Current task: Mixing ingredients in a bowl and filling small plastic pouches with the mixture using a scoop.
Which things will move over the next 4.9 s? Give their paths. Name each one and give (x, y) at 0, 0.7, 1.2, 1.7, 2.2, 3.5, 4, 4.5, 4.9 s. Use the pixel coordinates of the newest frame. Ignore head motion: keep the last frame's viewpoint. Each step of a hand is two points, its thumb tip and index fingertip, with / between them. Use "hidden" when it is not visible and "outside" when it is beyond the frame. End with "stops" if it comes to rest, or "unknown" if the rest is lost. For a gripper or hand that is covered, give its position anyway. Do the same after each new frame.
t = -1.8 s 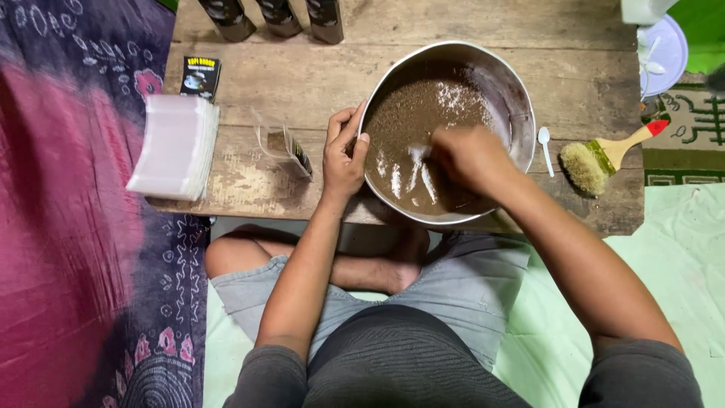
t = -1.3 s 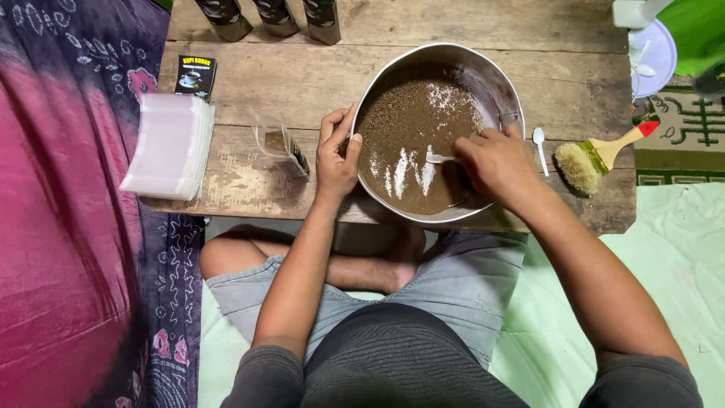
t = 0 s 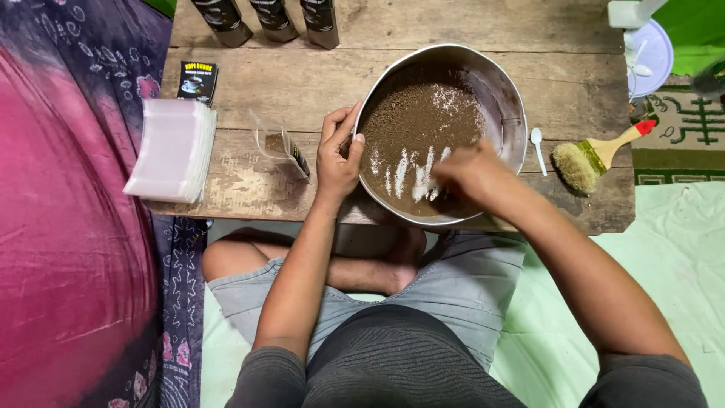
round metal bowl: (441, 135) (437, 137) (433, 152) stops
small white plastic spoon: (436, 173) (437, 206) (444, 184) (451, 182) (447, 184) (445, 187) (452, 170) (442, 169) (433, 168)
open clear pouch with black label: (283, 150) (283, 150) (283, 150) (283, 150) (282, 147) (351, 169) (362, 173) (351, 176) (324, 172)
left hand: (362, 134)/(360, 103) (364, 139)/(361, 107) (347, 172)/(344, 146) (320, 170)/(234, 109) (314, 150)/(272, 113) (374, 188)/(351, 139) (378, 192)/(363, 144) (376, 192)/(354, 140) (352, 176)/(314, 135)
right hand: (444, 171)/(436, 177) (444, 205)/(448, 204) (456, 180)/(456, 179) (463, 178)/(459, 174) (457, 180)/(455, 176) (456, 183)/(453, 176) (461, 164)/(457, 156) (376, 151)/(367, 155) (452, 165)/(449, 170)

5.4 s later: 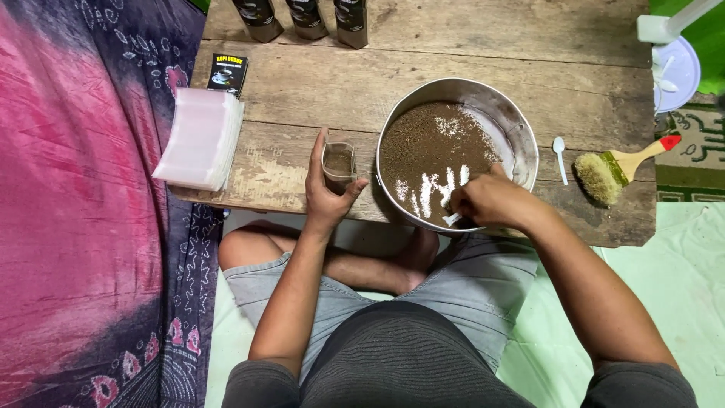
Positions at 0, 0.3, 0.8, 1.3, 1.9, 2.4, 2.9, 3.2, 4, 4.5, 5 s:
small white plastic spoon: (455, 216) (463, 200) (462, 163) (416, 146) (480, 177) (476, 179) (477, 177) (476, 178) (477, 179) (480, 200) (455, 201)
open clear pouch with black label: (339, 165) (351, 172) (386, 180) (353, 169) (333, 159) (334, 168) (331, 169) (331, 165) (314, 153) (318, 163) (338, 176)
left hand: (376, 182)/(327, 131) (376, 182)/(348, 138) (394, 202)/(389, 147) (380, 185)/(350, 130) (363, 180)/(333, 146) (363, 183)/(333, 149) (353, 187)/(338, 145) (344, 193)/(324, 137) (331, 171)/(307, 137) (335, 177)/(313, 144) (365, 182)/(339, 149)
right hand: (460, 219)/(466, 214) (472, 195)/(475, 196) (473, 157)/(476, 158) (447, 139)/(437, 140) (494, 180)/(489, 177) (490, 182)/(486, 178) (491, 181)/(487, 177) (490, 180)/(486, 177) (490, 182)/(488, 176) (495, 199)/(488, 190) (467, 196)/(469, 200)

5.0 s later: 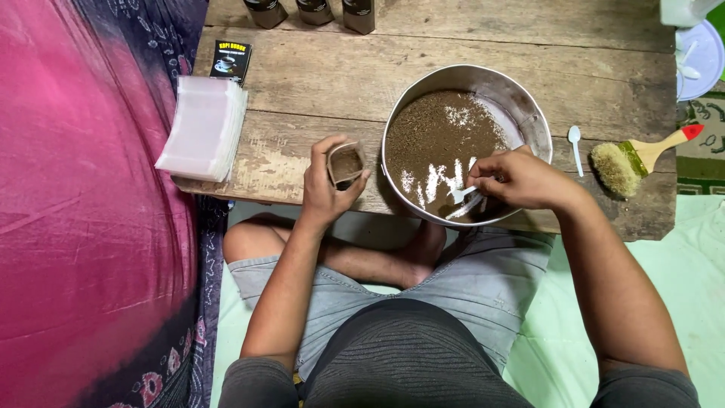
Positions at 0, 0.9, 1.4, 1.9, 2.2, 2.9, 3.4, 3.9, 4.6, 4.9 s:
small white plastic spoon: (466, 192) (402, 141) (450, 196) (467, 178) (458, 137) (454, 162) (465, 186) stops
open clear pouch with black label: (346, 164) (358, 160) (339, 169) (367, 161) (376, 163) (336, 164) (362, 218) (376, 251) (348, 266) (344, 276)
left hand: (373, 171)/(347, 136) (379, 169)/(358, 132) (367, 185)/(342, 158) (379, 176)/(364, 137) (384, 184)/(374, 143) (362, 181)/(328, 139) (369, 236)/(364, 173) (406, 310)/(369, 199) (383, 301)/(381, 240) (373, 311)/(384, 255)
right hand: (478, 186)/(479, 191) (438, 129)/(423, 136) (464, 194)/(461, 198) (484, 171)/(483, 174) (472, 132)/(466, 134) (457, 163)/(446, 135) (395, 204)/(398, 199) (381, 259)/(400, 252) (375, 310)/(368, 293) (376, 323)/(399, 311)

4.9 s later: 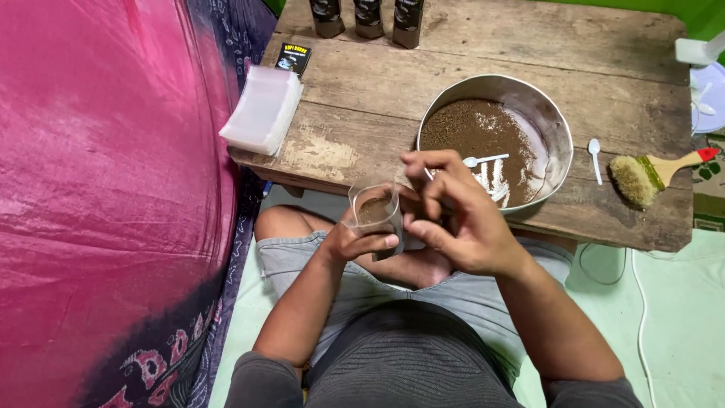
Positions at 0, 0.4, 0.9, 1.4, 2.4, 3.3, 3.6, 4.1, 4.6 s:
open clear pouch with black label: (376, 214) (376, 225) (377, 224) (393, 208) (433, 195) (435, 194) (436, 197) (437, 198) (427, 186)
left hand: (398, 246)/(412, 201) (388, 256)/(421, 215) (386, 252)/(416, 222) (413, 232)/(417, 188) (427, 198)/(423, 188) (421, 218)/(430, 156) (410, 206)/(408, 148) (448, 223)/(437, 172) (437, 207)/(422, 160)
right hand: (407, 227)/(426, 222) (427, 222)/(431, 195) (411, 230)/(429, 234) (410, 221)/(424, 229) (426, 228)/(427, 198) (423, 229)/(426, 205) (426, 232)/(429, 206) (432, 230)/(428, 199) (448, 191)/(452, 175)

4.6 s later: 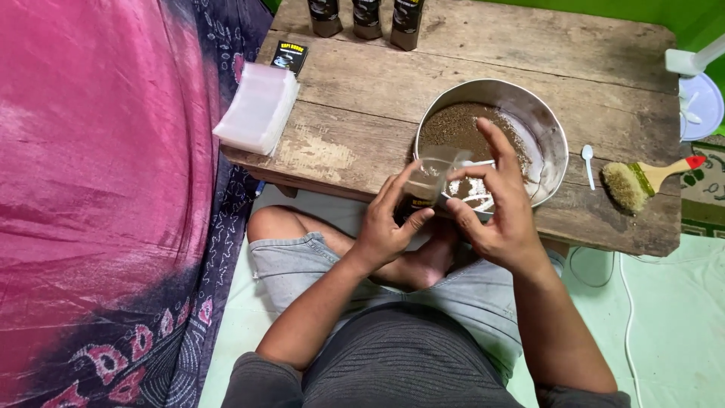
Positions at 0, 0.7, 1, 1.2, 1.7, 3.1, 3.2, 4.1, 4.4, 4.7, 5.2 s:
round metal bowl: (492, 148) (492, 148) (492, 148) (492, 148) (492, 148) (492, 148) (492, 148) (492, 148) (485, 144) (478, 131) (476, 129)
small white plastic spoon: (479, 163) (479, 163) (479, 163) (479, 163) (479, 163) (479, 163) (479, 163) (472, 167) (465, 170) (463, 168) (446, 173)
open clear pouch with black label: (424, 190) (413, 200) (413, 183) (398, 186) (389, 211) (375, 162) (357, 135) (333, 122) stops
left hand: (434, 212)/(420, 163) (414, 216)/(412, 165) (431, 211)/(390, 144) (417, 196)/(388, 148) (387, 239)/(425, 194) (393, 182)/(382, 137) (380, 144)/(356, 106) (405, 162)/(401, 143) (410, 159)/(405, 139) (403, 131)/(406, 113) (403, 129)/(409, 113)
right hand: (446, 196)/(451, 180) (424, 230)/(429, 183) (411, 227)/(435, 194) (397, 236)/(415, 203) (444, 216)/(466, 226) (481, 186)/(507, 117) (492, 188)/(495, 154) (487, 171)/(485, 160) (482, 173)/(480, 163) (476, 172)/(476, 168) (467, 170)/(457, 169)

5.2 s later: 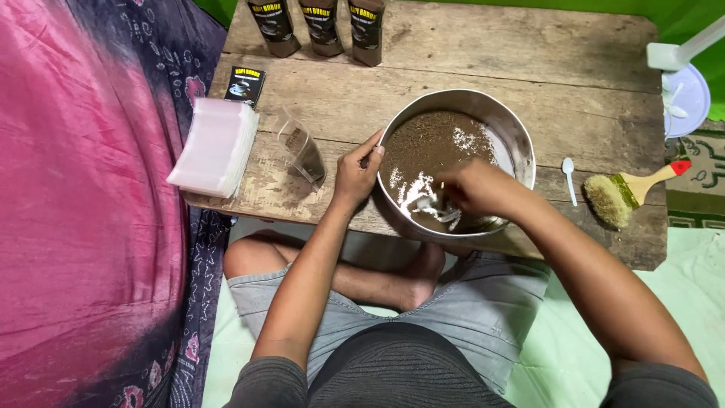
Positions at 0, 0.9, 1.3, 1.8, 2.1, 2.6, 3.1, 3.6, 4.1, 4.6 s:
round metal bowl: (455, 163) (454, 153) (452, 155) (459, 162) (463, 161) (464, 170) (491, 188) (506, 157) (485, 164) (470, 165)
small white plastic spoon: (429, 202) (433, 216) (472, 214) (545, 158) (559, 184) (570, 186) stops
left hand: (379, 154)/(384, 135) (372, 151)/(377, 129) (373, 152)/(377, 130) (377, 154)/(378, 134) (379, 153)/(383, 134) (377, 175)/(372, 163) (367, 191)/(380, 185) (363, 192)/(375, 189) (364, 192)/(376, 189) (356, 191)/(366, 173)
right hand: (452, 193)/(442, 191) (451, 212)/(443, 213) (487, 218)/(492, 212) (562, 173)/(554, 153) (567, 191)/(568, 186) (505, 197)/(531, 171) (561, 208)/(573, 174) (563, 200)/(589, 176) (552, 198)/(571, 173) (538, 164)/(539, 151)

